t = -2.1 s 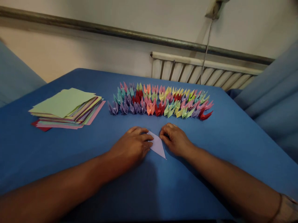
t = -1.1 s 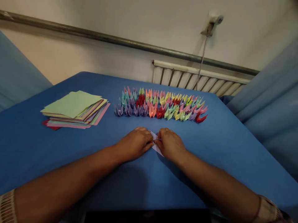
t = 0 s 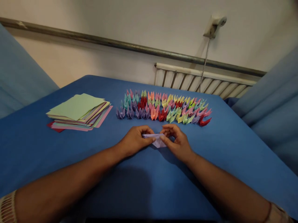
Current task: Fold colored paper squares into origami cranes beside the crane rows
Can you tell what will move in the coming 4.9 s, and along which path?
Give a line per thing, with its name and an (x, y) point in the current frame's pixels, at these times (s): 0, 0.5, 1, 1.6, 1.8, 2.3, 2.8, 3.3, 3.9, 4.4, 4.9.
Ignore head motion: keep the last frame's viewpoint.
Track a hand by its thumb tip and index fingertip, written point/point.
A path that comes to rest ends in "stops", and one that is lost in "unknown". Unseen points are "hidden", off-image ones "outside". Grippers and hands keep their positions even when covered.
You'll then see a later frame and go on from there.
lavender folded origami paper: (157, 139) (159, 129) (158, 136) (154, 127) (154, 128) (151, 128) stops
left hand: (158, 139)/(154, 138) (155, 131)/(150, 131) (162, 141)/(161, 136) (154, 130)/(155, 131) (155, 132)/(156, 131) (155, 130)/(154, 129) (154, 129)/(153, 127) (155, 130)/(155, 127) (158, 133)/(156, 129) (157, 132)/(156, 130) (157, 132)/(156, 131)
right hand: (162, 137)/(163, 128) (158, 137)/(158, 132) (161, 133)/(163, 137) (160, 133)/(158, 140) (158, 134)/(159, 140) (161, 133)/(158, 141) (165, 129)/(161, 138) (161, 131)/(163, 137) (169, 124)/(159, 136) (161, 129)/(162, 137) (161, 132)/(161, 138)

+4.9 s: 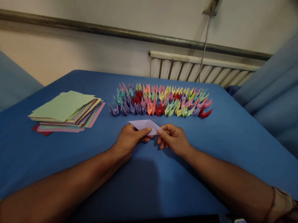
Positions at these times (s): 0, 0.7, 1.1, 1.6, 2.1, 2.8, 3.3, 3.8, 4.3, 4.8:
lavender folded origami paper: (146, 126) (150, 123) (148, 125) (148, 123) (154, 127) (154, 124) (154, 124) (154, 125) (158, 134) (155, 135)
left hand: (154, 129)/(153, 128) (159, 137)/(157, 126) (150, 124)/(151, 129) (153, 126)/(152, 125) (154, 128)/(150, 118) (152, 128)/(152, 119) (150, 126)/(151, 120) (150, 127)/(152, 121) (157, 134)/(160, 132) (154, 133)/(152, 133)
right hand: (158, 129)/(159, 135) (162, 125)/(163, 133) (160, 128)/(162, 136) (164, 127)/(160, 129) (162, 125)/(162, 134) (164, 125)/(160, 131) (162, 128)/(158, 129) (162, 128)/(158, 128) (159, 131)/(159, 122) (156, 135)/(156, 131)

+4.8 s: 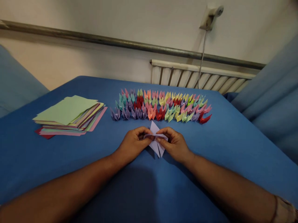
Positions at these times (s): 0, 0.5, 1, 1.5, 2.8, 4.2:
lavender folded origami paper: (156, 139) (156, 140) (153, 141) (152, 145) (156, 150) (155, 140)
left hand: (155, 137)/(153, 137) (155, 137)/(154, 133) (155, 135)/(152, 134) (153, 131)/(152, 136) (160, 148)/(159, 137) (159, 140)/(156, 137)
right hand: (157, 139)/(157, 135) (156, 141)/(155, 136) (161, 131)/(158, 137) (153, 141)/(159, 144) (160, 134)/(164, 140) (157, 135)/(161, 137)

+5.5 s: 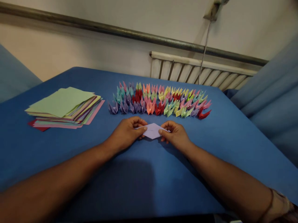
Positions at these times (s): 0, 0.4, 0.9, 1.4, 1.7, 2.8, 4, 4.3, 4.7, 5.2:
lavender folded origami paper: (153, 131) (156, 137) (159, 139) (159, 139) (160, 139) (161, 141) (163, 142) (162, 141) (161, 142) (159, 141)
left hand: (149, 128)/(148, 128) (157, 140)/(161, 137) (160, 138)/(161, 139) (158, 140)/(162, 140) (157, 142)/(163, 139) (158, 145)/(165, 142) (159, 144)/(164, 142) (160, 143)/(163, 142) (159, 142)/(162, 141) (157, 142)/(160, 140)
right hand: (158, 131)/(161, 131) (158, 138)/(159, 136) (168, 139)/(166, 137) (169, 139)/(165, 140) (171, 139)/(166, 138) (172, 142)/(167, 141) (174, 145)/(166, 145) (170, 143)/(167, 145) (167, 141)/(167, 143) (165, 150)/(160, 138)

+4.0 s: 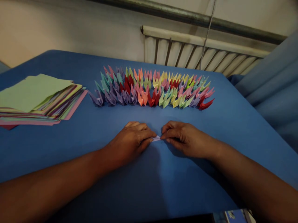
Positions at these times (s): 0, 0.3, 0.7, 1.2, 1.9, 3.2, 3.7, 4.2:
lavender folded origami paper: (156, 138) (155, 138) (154, 138) (152, 138) (146, 136) (145, 125) stops
left hand: (152, 140)/(158, 138) (152, 140)/(157, 138) (152, 139)/(155, 137) (150, 138)/(153, 135) (141, 140)/(145, 137) (141, 132)/(142, 132) (138, 129)/(137, 130) (136, 136)/(143, 134)
right hand: (169, 142)/(159, 143) (164, 140)/(161, 141) (161, 137)/(161, 140) (159, 147)/(153, 134) (156, 154)/(152, 136) (150, 129)/(151, 131) (153, 135)/(144, 130) (152, 136)/(144, 131)

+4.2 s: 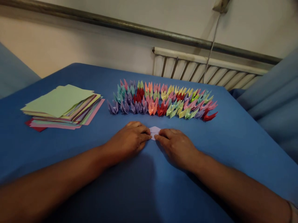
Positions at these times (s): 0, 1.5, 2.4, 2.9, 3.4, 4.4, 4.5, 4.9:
lavender folded origami paper: (154, 133) (154, 134) (155, 134) (155, 133) (154, 134) (152, 125) (153, 128) (152, 134)
left hand: (147, 142)/(153, 141) (153, 138)/(155, 137) (153, 131)/(152, 132) (151, 131)/(151, 132) (152, 133)/(154, 128) (151, 128)/(151, 128) (151, 131)/(150, 131) (145, 142)/(149, 135)
right hand: (161, 143)/(154, 138) (160, 141)/(154, 139) (159, 131)/(159, 132) (159, 130)/(158, 129) (156, 133)/(157, 130) (157, 128)/(154, 127) (156, 131)/(154, 132) (156, 142)/(156, 136)

